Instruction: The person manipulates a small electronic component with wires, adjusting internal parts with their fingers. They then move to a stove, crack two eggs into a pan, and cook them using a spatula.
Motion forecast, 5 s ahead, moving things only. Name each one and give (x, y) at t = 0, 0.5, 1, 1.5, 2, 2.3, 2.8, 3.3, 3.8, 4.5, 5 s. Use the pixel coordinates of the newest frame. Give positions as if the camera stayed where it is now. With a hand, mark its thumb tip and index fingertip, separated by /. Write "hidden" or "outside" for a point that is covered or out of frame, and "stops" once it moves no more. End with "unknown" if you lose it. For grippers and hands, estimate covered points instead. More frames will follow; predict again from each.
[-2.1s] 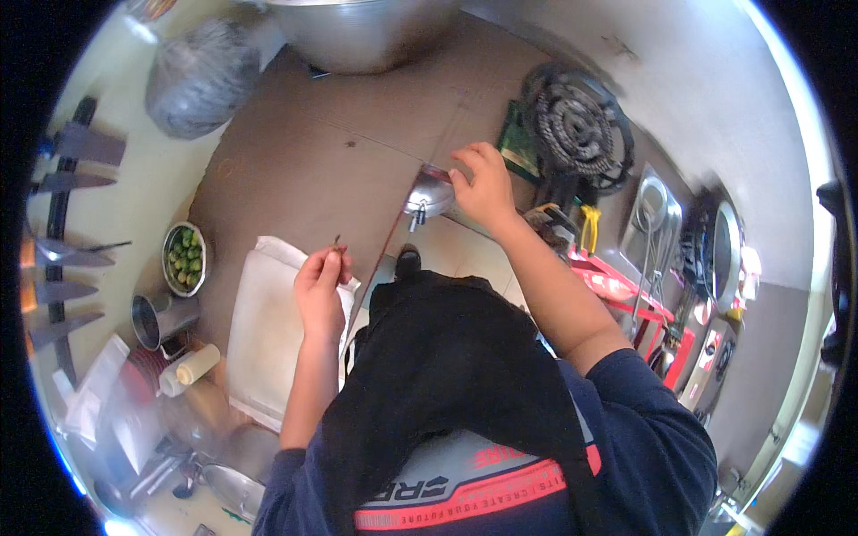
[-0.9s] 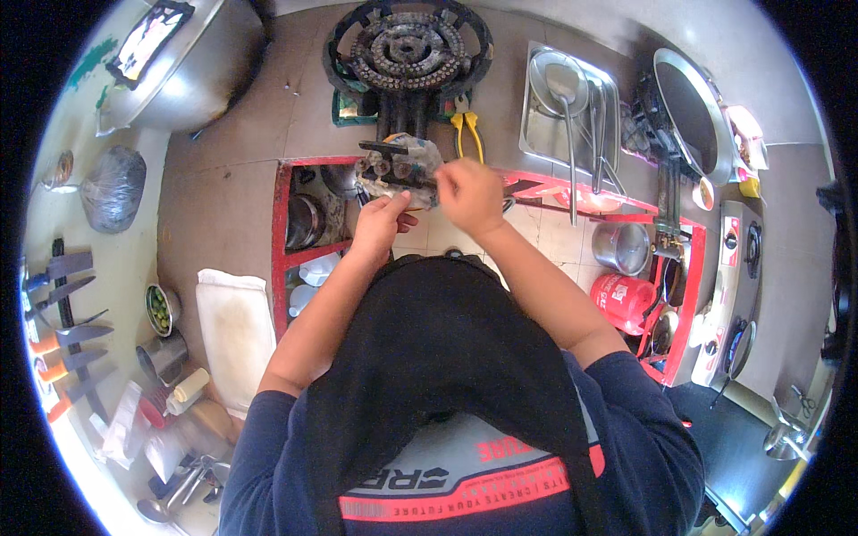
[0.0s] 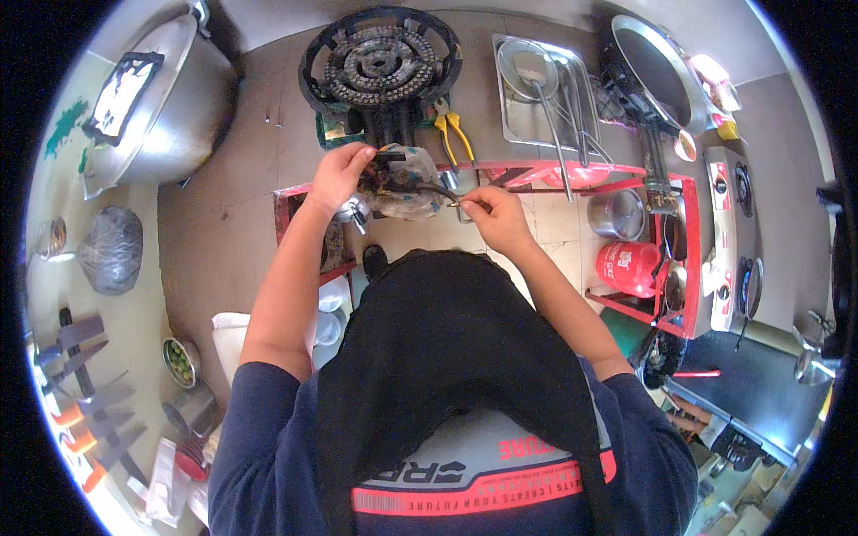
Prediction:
gas valve manifold with black pipe: (399, 182) (392, 185) (357, 176) stops
small metal valve lever: (454, 200) (440, 204) (428, 181) (420, 189) (429, 205) (425, 213) (419, 204) (421, 204) (423, 206) (424, 210) (423, 213)
tiny metal spring: (222, 217) (222, 217) (222, 217) (222, 217) (222, 217) (222, 217) (232, 236) (235, 228) (238, 231) (232, 218) (231, 214)
left hand: (370, 150)/(370, 153) (386, 142)/(381, 158) (305, 187)/(303, 181) (231, 220)/(229, 214) (222, 215)/(222, 215) (220, 210)/(221, 214) (242, 229)/(236, 232) (221, 222)/(222, 223) (235, 231)/(234, 228) (225, 225)/(224, 220) (231, 216)/(232, 215)
right hand: (466, 205)/(467, 202) (446, 208)/(450, 205) (433, 182)/(437, 178) (424, 187)/(428, 185) (432, 209)/(437, 207) (430, 215)/(436, 214) (424, 208)/(428, 206) (426, 208)/(430, 207) (427, 210)/(431, 209) stops

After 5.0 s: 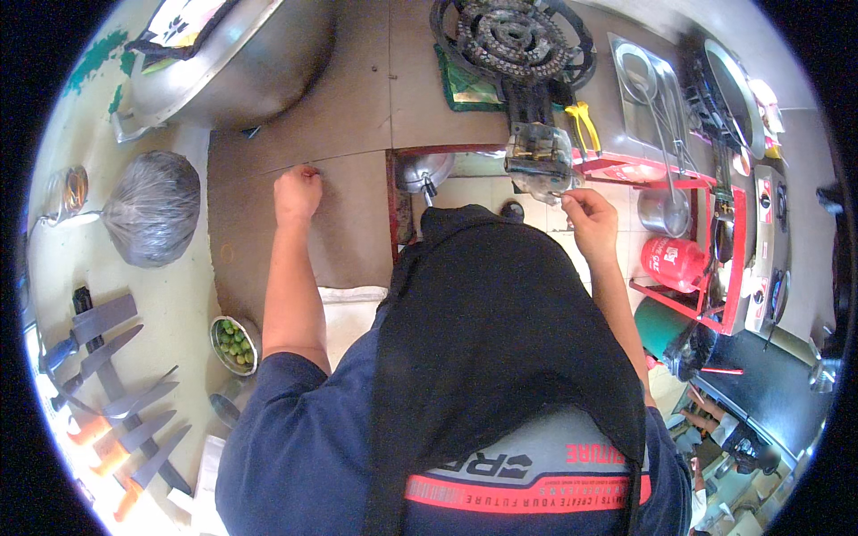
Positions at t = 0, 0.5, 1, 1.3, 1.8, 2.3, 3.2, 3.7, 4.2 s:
small metal valve lever: (556, 194) (559, 205) (494, 162) (505, 160) (514, 160) stops
tiny metal spring: (314, 172) (373, 164) (490, 161) (499, 159) (506, 159) (517, 163) (513, 160) stops
left hand: (315, 174)/(314, 174) (320, 167)/(314, 167) (490, 164)/(490, 166) (497, 165)/(495, 159) (496, 158)/(498, 156) (508, 173)/(510, 158) (506, 164)/(505, 174) (502, 162)/(509, 169) (509, 166)/(511, 170)
right hand: (564, 199)/(564, 196) (569, 199)/(568, 193) (498, 170)/(498, 164) (508, 164)/(507, 164) (520, 159)/(516, 160) (528, 162)/(523, 163) (522, 169)/(523, 164) (532, 175)/(533, 168) (522, 165)/(517, 162)

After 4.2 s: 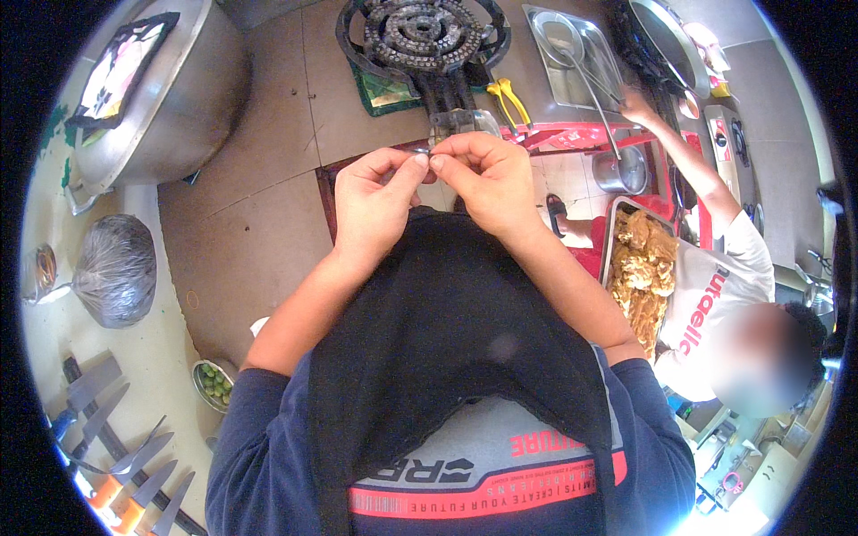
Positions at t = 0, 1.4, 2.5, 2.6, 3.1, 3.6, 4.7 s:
small metal valve lever: (430, 157) (437, 162) (436, 169) (437, 168) (437, 168) (437, 166) (438, 184)
left hand: (422, 161)/(426, 164) (419, 160)/(429, 167) (421, 159)/(432, 165) (421, 159)/(433, 166) (424, 159)/(432, 166) (423, 160)/(433, 165) (424, 175)/(431, 185)
right hand: (434, 157)/(430, 155) (448, 168)/(445, 161) (444, 175)/(443, 165) (444, 177)/(442, 163) (442, 180)/(445, 160) (444, 175)/(444, 163) (445, 191)/(447, 182)

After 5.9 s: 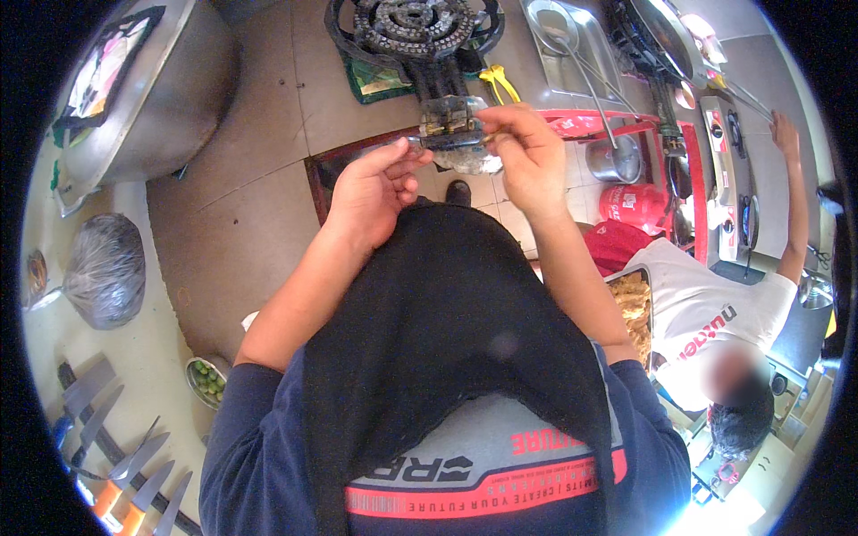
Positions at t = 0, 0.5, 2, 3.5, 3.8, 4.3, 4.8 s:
small metal valve lever: (488, 138) (504, 145) hidden hidden hidden hidden hidden
left hand: (400, 138)/(412, 148) (393, 134)/(414, 150) (390, 150)/(417, 161) (450, 130)/(468, 128) (434, 120)/(467, 120) (406, 118)/(467, 114) (414, 120)/(466, 112)
right hand: (494, 132)/(484, 119) (508, 150)/(508, 141) (484, 152)/(487, 138) (499, 157)/(504, 137) stops

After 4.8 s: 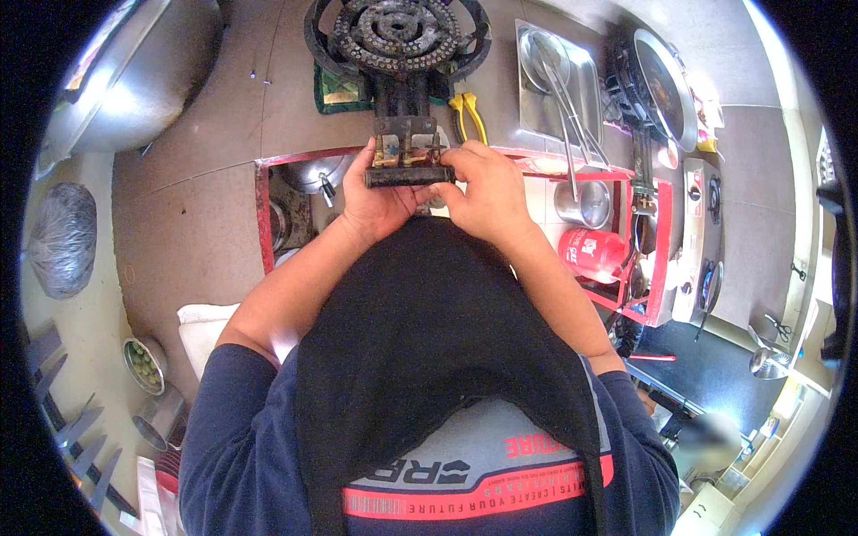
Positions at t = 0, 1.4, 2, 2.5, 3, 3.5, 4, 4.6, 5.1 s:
gas valve manifold with black pipe: (408, 159) (417, 156) (418, 156) (420, 152) (421, 149) (421, 143) (422, 140) stops
left hand: (365, 136)/(419, 135) (372, 132)/(430, 134) (376, 129)/(433, 133) (380, 125)/(434, 129) (382, 123)/(435, 128) (385, 121)/(437, 124) (387, 119)/(437, 122) stops
right hand: (441, 185)/(447, 164) (468, 156)/(470, 141) (470, 161)/(465, 151) (468, 159)/(464, 151) (467, 154)/(464, 148) (468, 144)/(464, 138) (472, 145)/(463, 143) (464, 143)/(464, 139) (465, 142)/(465, 136)

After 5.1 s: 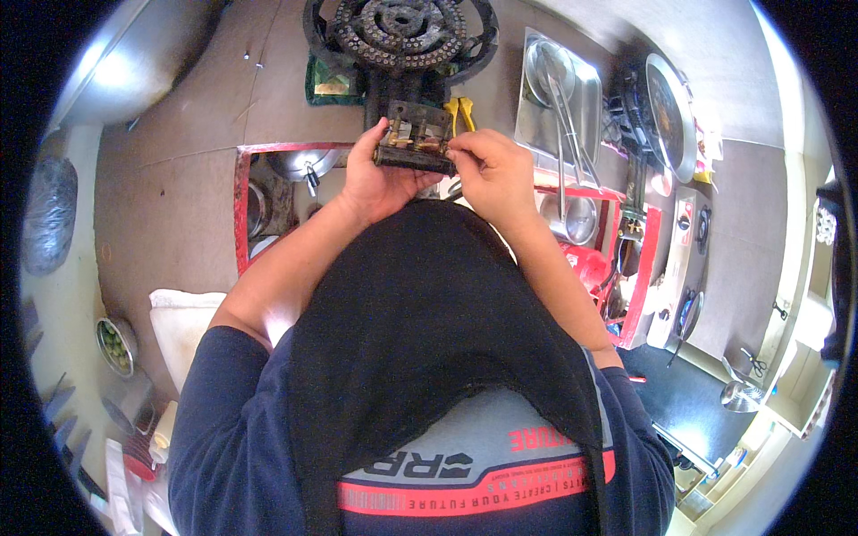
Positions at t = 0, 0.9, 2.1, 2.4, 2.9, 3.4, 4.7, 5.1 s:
small metal valve lever: (448, 147) (488, 155) (446, 143) (446, 142) (449, 143) (449, 145) (449, 145) (496, 136)
right hand: (454, 151)/(455, 146) (482, 139)/(481, 134) (453, 152)/(457, 144) (455, 151)/(457, 144) (459, 150)/(456, 141) (456, 152)/(455, 141) (458, 154)/(455, 142) (488, 139)/(483, 124)

